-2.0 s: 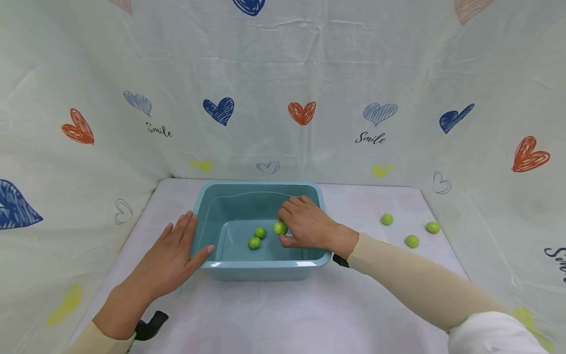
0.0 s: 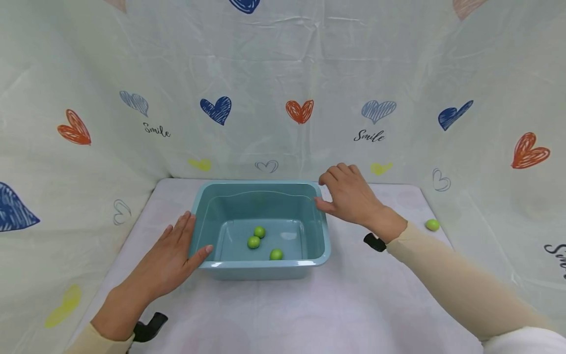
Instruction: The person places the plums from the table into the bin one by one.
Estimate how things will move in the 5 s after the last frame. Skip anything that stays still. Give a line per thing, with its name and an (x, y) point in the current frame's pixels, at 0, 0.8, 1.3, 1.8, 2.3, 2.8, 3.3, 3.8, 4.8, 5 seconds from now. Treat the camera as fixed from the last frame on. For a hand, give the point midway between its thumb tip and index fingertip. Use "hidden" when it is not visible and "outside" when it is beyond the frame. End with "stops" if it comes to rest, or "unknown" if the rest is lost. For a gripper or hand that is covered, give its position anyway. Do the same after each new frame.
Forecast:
green plum: (386, 218) (386, 218) (386, 218) (386, 218) (386, 217) (385, 213) (380, 208) (361, 197) (294, 203) (284, 211)
right hand: (317, 193) (383, 199) (395, 214) (391, 217) (391, 220) (389, 217) (384, 211) (366, 201) (294, 204) (285, 213)

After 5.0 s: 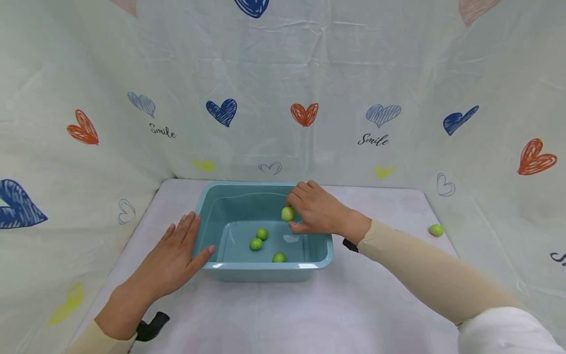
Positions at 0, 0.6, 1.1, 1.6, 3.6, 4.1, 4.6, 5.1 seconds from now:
green plum: (287, 213) (279, 224) (279, 223) (278, 246) stops
right hand: (289, 216) (279, 226) (279, 226) (278, 226) (414, 241) (424, 248) stops

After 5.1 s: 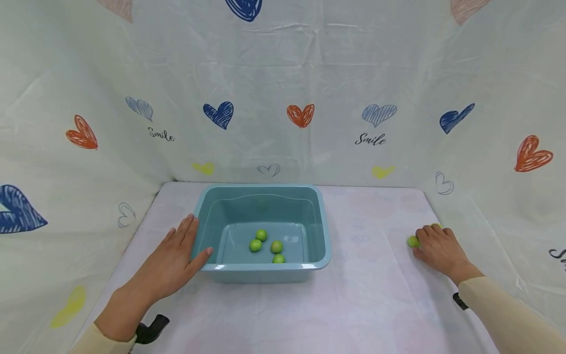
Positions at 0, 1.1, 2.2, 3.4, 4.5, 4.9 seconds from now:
green plum: (413, 242) (401, 228) (348, 194) (247, 196) (241, 202) (236, 204)
right hand: (420, 247) (406, 233) (355, 195) (255, 198) (254, 209) (251, 211)

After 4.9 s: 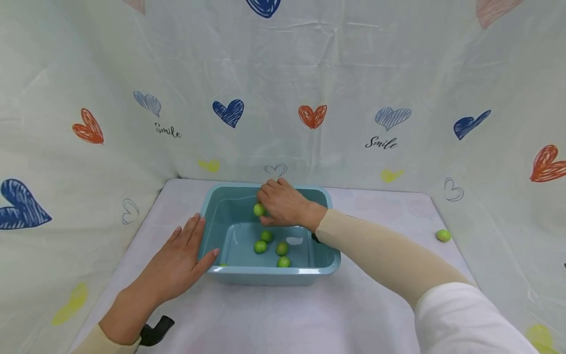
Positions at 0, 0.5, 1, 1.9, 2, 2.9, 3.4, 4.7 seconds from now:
green plum: (259, 209) (251, 216) (232, 242) stops
right hand: (259, 212) (252, 218) (249, 220) (271, 188) (283, 182) (395, 203) (444, 223) (450, 243)

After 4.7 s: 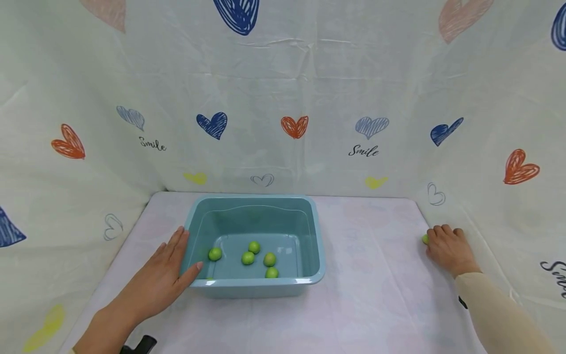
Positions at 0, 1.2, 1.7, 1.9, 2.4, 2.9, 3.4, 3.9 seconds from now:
green plum: (427, 239) (418, 239) (399, 233) (390, 231) (380, 225) (360, 208) (316, 200) (278, 219)
right hand: (434, 246) (424, 246) (405, 237) (395, 234) (384, 228) (365, 210) (320, 202) (281, 221)

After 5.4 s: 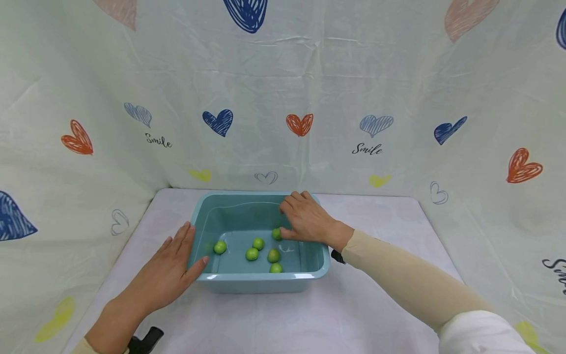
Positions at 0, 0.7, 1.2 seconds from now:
right hand: (279, 222) (302, 218) (318, 241)

